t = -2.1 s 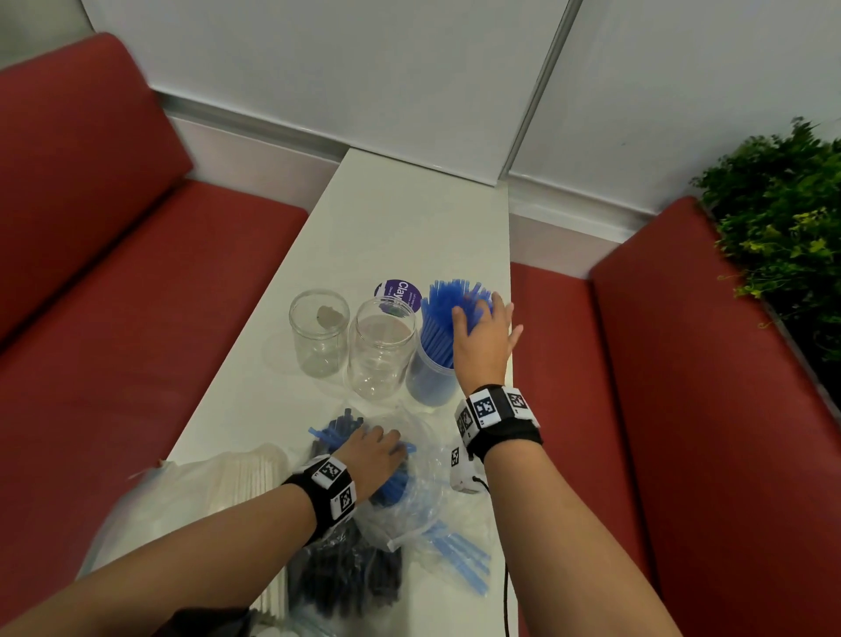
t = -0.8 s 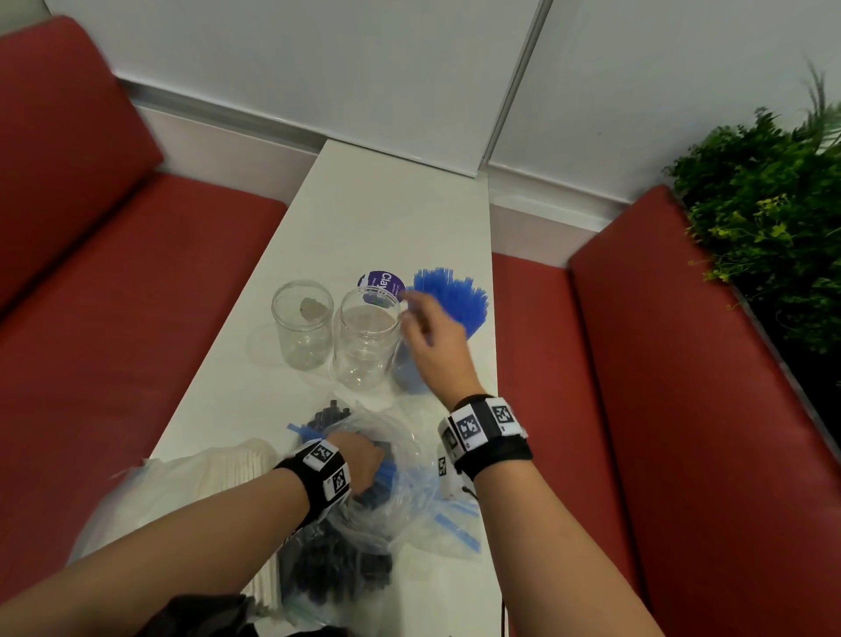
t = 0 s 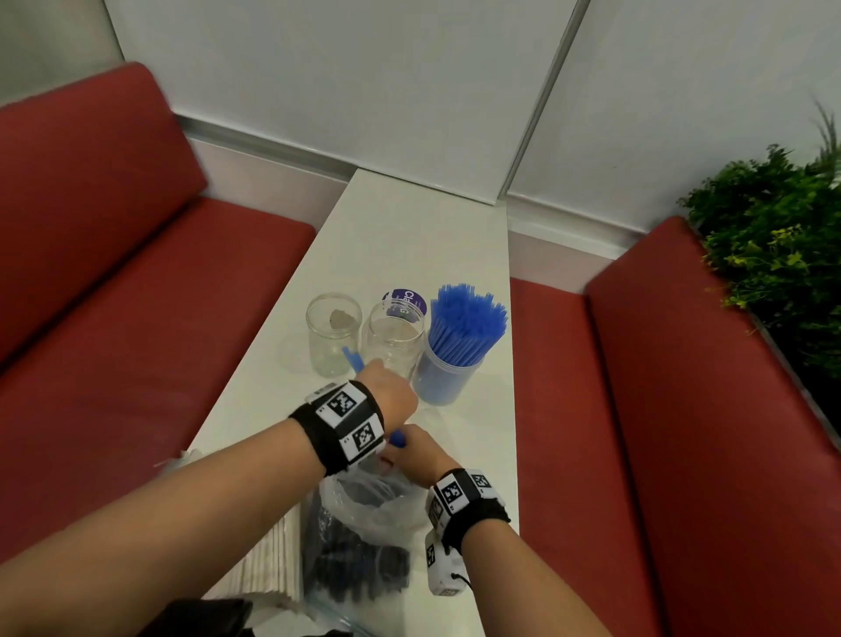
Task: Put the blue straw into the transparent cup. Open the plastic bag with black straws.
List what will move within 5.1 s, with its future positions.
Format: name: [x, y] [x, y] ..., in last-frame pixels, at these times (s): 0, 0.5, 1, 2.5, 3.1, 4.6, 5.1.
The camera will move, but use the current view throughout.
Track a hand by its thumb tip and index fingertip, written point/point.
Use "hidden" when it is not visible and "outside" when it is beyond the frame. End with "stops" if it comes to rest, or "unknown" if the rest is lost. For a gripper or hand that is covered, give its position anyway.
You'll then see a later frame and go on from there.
bunch of blue straws: [390, 427] [422, 427] [486, 300] [495, 292] hidden hidden hidden
large clear plastic bag: [374, 499] [424, 538] [424, 538] [441, 468] [439, 460] [386, 471] hidden
left hand: [387, 412]/[383, 413] [476, 344]/[449, 367] [418, 335]/[447, 371] [402, 463]/[406, 445] [398, 461]/[404, 447] [330, 336]/[366, 343] [472, 402]/[474, 379]
right hand: [372, 446]/[378, 458] [403, 391]/[409, 399] [464, 255]/[487, 291] [498, 224]/[508, 254] [485, 272]/[491, 264] [532, 414]/[527, 397] [483, 325]/[482, 308]

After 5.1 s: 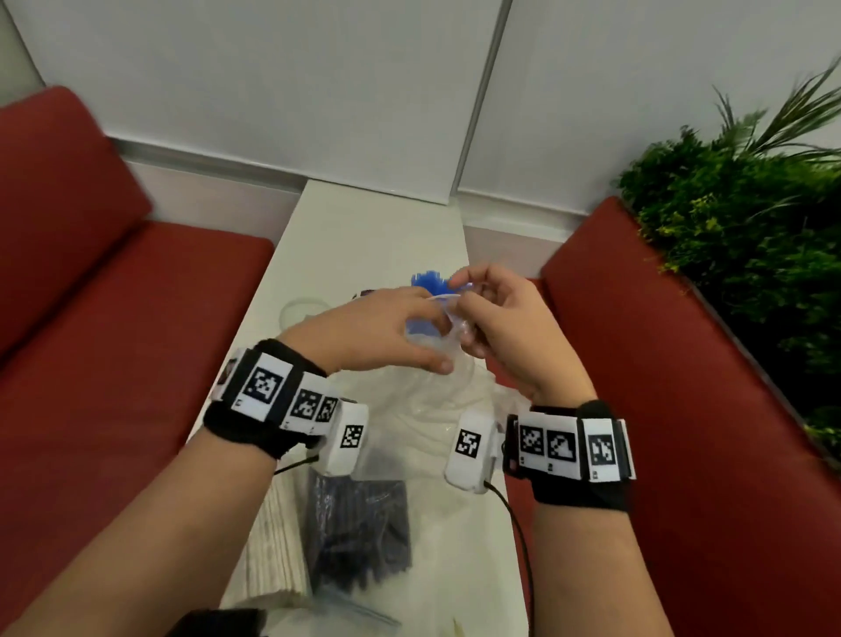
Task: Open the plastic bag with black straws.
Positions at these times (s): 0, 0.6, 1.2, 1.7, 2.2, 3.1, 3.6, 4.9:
large clear plastic bag: [418, 401] [481, 328] [446, 351] [486, 316] [467, 290] [439, 385] [454, 411] [473, 551]
left hand: [451, 369]/[450, 349] [352, 232]/[380, 244] [413, 230]/[391, 274] [424, 346]/[419, 332] [358, 191]/[375, 193] [367, 326]/[351, 322] [422, 269]/[449, 259] [464, 563]/[469, 514]
right hand: [452, 300]/[449, 285] [524, 313]/[515, 322] [468, 324]/[519, 256] [531, 263]/[527, 270] [546, 301]/[532, 307] [518, 384]/[515, 385] [462, 400]/[463, 394] [448, 604]/[474, 493]

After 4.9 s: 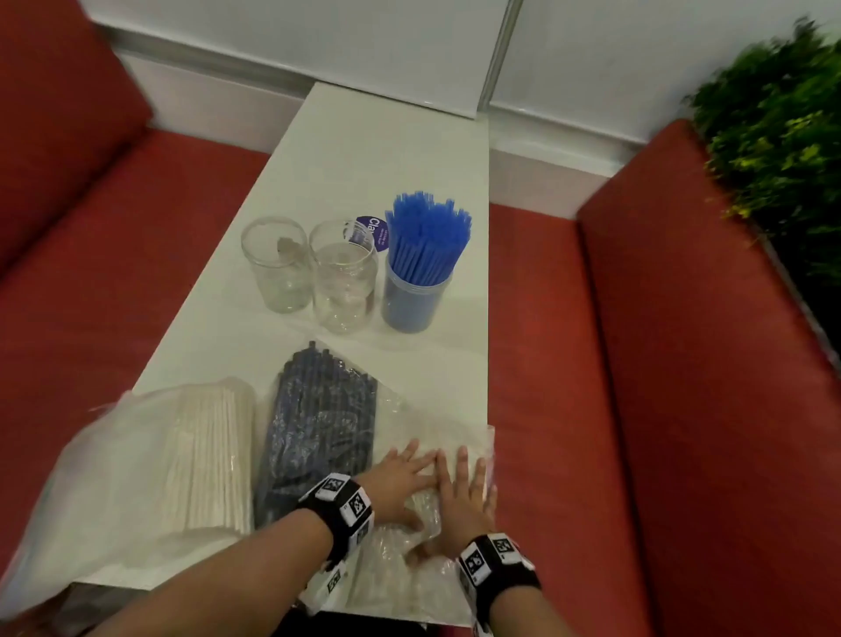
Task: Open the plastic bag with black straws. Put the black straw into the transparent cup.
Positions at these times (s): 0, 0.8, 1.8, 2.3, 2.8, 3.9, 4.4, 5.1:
large clear plastic bag: [420, 519] [368, 541] stops
zip bag of black straws: [319, 440] [318, 418] [315, 387] [310, 404] [289, 373] [294, 342] [308, 366] [323, 334]
left hand: [423, 521]/[439, 471] [355, 465]/[354, 445] [350, 385]/[332, 402] [315, 350]/[319, 356] [295, 286]/[292, 299] [256, 243]/[268, 270] [289, 279]/[296, 328] [280, 325]/[292, 326]
right hand: [403, 557]/[449, 449] [385, 444]/[388, 455] [340, 429]/[344, 429] [319, 315]/[324, 340] [279, 324]/[301, 302] [338, 296]/[327, 307] [368, 314]/[350, 328] [345, 324]/[322, 326]

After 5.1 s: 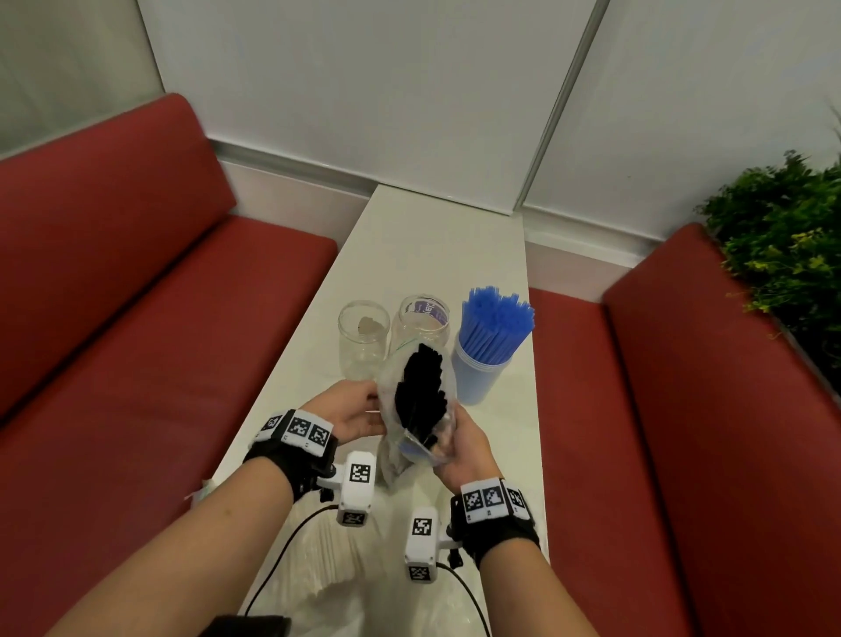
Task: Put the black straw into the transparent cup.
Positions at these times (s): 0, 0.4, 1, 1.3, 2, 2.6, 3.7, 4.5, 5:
zip bag of black straws: [417, 405] [404, 423] [384, 430] [375, 431] [380, 419] [383, 404] [375, 404] [379, 412] [379, 416]
bunch of black straws: hidden hidden hidden hidden [425, 392] [430, 364] [422, 320] stops
left hand: [385, 395]/[396, 397] [390, 377]/[416, 412] [373, 415]/[391, 421] [347, 394]/[359, 413] [356, 388]/[372, 402] [351, 374]/[364, 384] [344, 378]/[343, 394] [355, 383]/[367, 400] [353, 385]/[354, 403]
right hand: [438, 397]/[417, 398] [430, 417]/[421, 402] [406, 432]/[402, 402] [381, 463]/[394, 393] [411, 397]/[415, 380] [417, 364]/[418, 355] [423, 297]/[432, 284] [401, 417]/[401, 375] [407, 415]/[405, 401]

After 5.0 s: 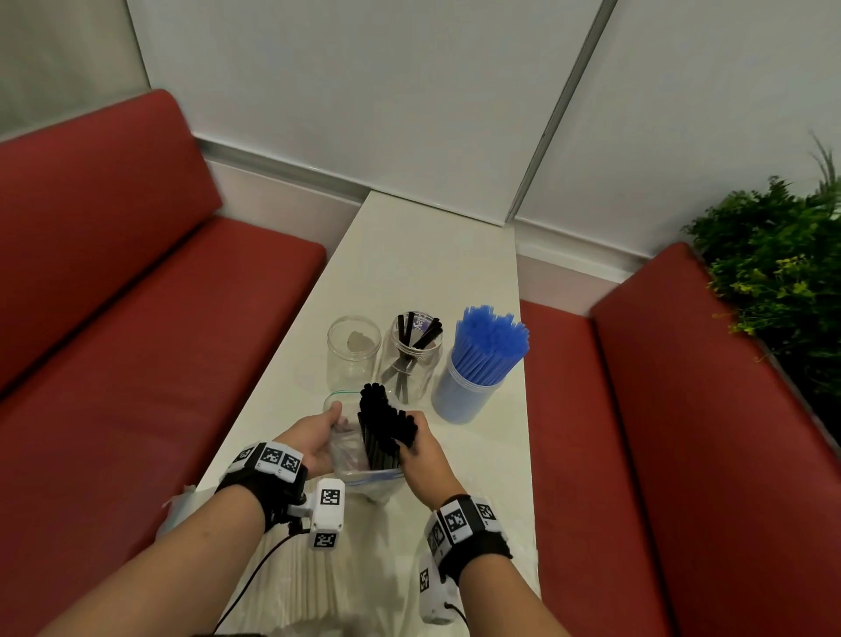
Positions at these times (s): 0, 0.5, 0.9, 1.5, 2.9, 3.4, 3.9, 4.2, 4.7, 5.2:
zip bag of black straws: [368, 440] [372, 433] [378, 427] [380, 422] [380, 433] [380, 428] [379, 444] [388, 453] [391, 456] [401, 462]
bunch of black straws: [401, 431] [416, 414] [423, 393] [434, 301] hidden hidden hidden hidden hidden hidden
bunch of black straws: hidden hidden hidden hidden hidden [422, 406] [404, 425] [408, 430] [423, 432] [436, 433]
left hand: [341, 406]/[342, 427] [342, 401]/[341, 420] [345, 397]/[343, 415] [345, 396]/[342, 414] [350, 403]/[352, 419] [347, 397]/[349, 414] [354, 414]/[365, 391] [362, 429]/[384, 394] [393, 411]/[406, 398] [411, 400]/[421, 397]
right hand: [397, 439]/[396, 424] [405, 417]/[405, 408] [411, 387]/[410, 380] [435, 281]/[439, 276] [408, 452]/[399, 418] [408, 408]/[412, 389] [394, 419]/[394, 406] [394, 418]/[394, 407] [415, 416]/[409, 414] [429, 415]/[423, 409]

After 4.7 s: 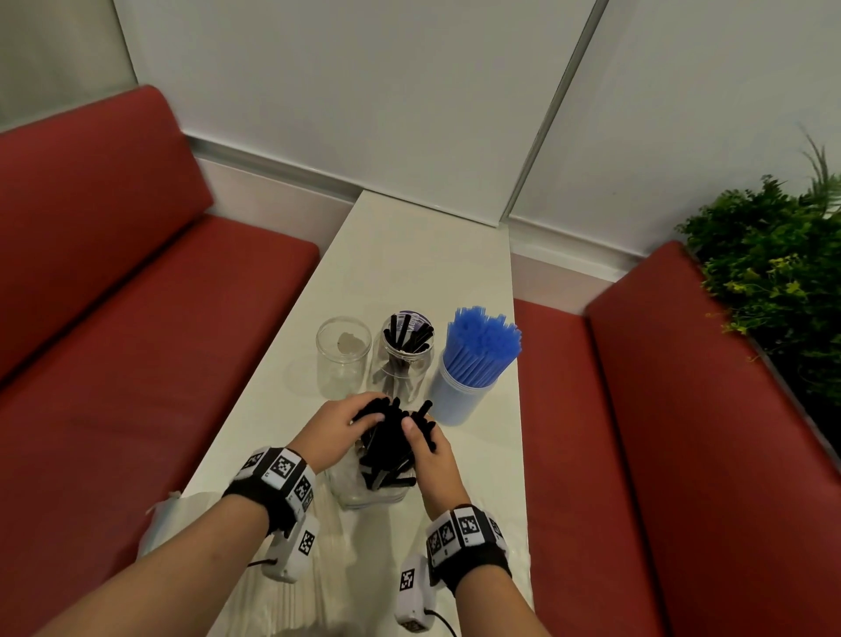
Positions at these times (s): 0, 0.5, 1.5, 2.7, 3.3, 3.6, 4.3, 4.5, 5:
zip bag of black straws: [378, 462] [388, 469] [364, 465] [372, 472] stops
bunch of black straws: [413, 436] [426, 437] [403, 412] [393, 351] [414, 339] [413, 341] [422, 307] [411, 334] hidden
left hand: [382, 415]/[395, 402] [400, 404]/[411, 400] [351, 419]/[361, 428] [341, 367]/[381, 394] [397, 372]/[408, 379] [397, 387]/[395, 392] [373, 454]/[359, 438] [358, 482]/[351, 434] [349, 448]/[346, 448]
right hand: [404, 420]/[399, 418] [419, 419]/[413, 413] [392, 399]/[388, 397] [407, 308]/[405, 298] [396, 323]/[397, 315] [384, 325]/[394, 331] [398, 286]/[410, 298] [403, 306]/[410, 303] [413, 325]/[403, 303]

